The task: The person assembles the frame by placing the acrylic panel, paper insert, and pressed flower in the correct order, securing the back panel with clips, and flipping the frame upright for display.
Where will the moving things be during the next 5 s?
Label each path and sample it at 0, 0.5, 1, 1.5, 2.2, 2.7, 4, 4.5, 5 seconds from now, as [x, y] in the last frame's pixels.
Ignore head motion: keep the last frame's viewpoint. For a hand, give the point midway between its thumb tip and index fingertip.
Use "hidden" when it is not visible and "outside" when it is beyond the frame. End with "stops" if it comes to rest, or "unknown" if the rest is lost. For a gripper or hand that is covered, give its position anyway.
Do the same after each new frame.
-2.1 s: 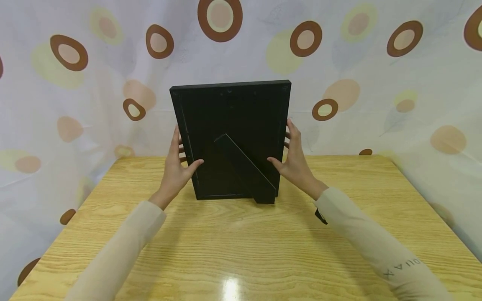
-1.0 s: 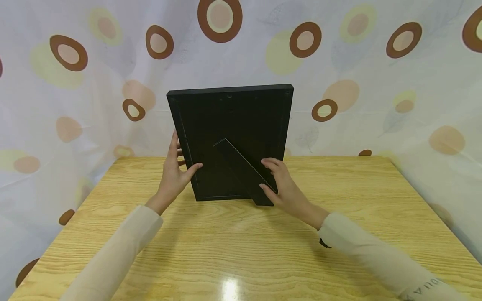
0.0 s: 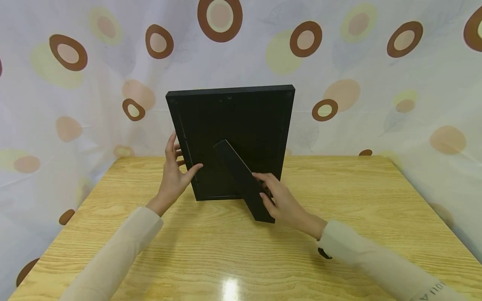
black picture frame with stand: [233, 149] [233, 150] [234, 155] [234, 158] [233, 158] [233, 158] [238, 152] [243, 150] [245, 150]
left hand: [197, 149] [196, 151] [195, 156] [195, 159] [197, 161] [195, 163] [205, 172] [213, 175] [216, 179]
right hand: [261, 183] [259, 190] [258, 199] [259, 203] [282, 181] [288, 172] [288, 150] [286, 143] [291, 138]

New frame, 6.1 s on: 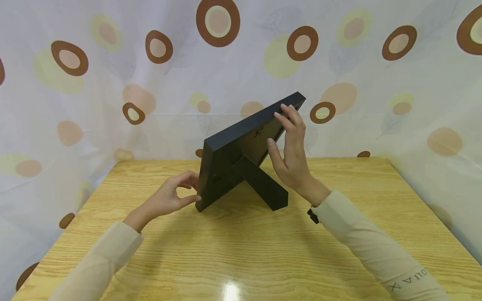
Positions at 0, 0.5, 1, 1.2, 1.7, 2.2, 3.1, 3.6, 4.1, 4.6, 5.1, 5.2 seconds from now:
black picture frame with stand: [243, 152] [244, 152] [247, 156] [251, 158] [256, 162] [259, 164] [258, 164] [258, 164] [259, 167] [259, 167] [259, 166] hidden
left hand: [210, 190] [215, 194] [228, 204] [234, 207] [246, 211] [255, 213] [238, 157] [242, 157] [238, 160] [228, 167] [219, 178] unknown
right hand: [277, 127] [281, 120] [285, 109] [285, 108] [286, 105] [289, 106] [296, 129] [291, 134] [300, 131] [314, 126] [323, 115] unknown

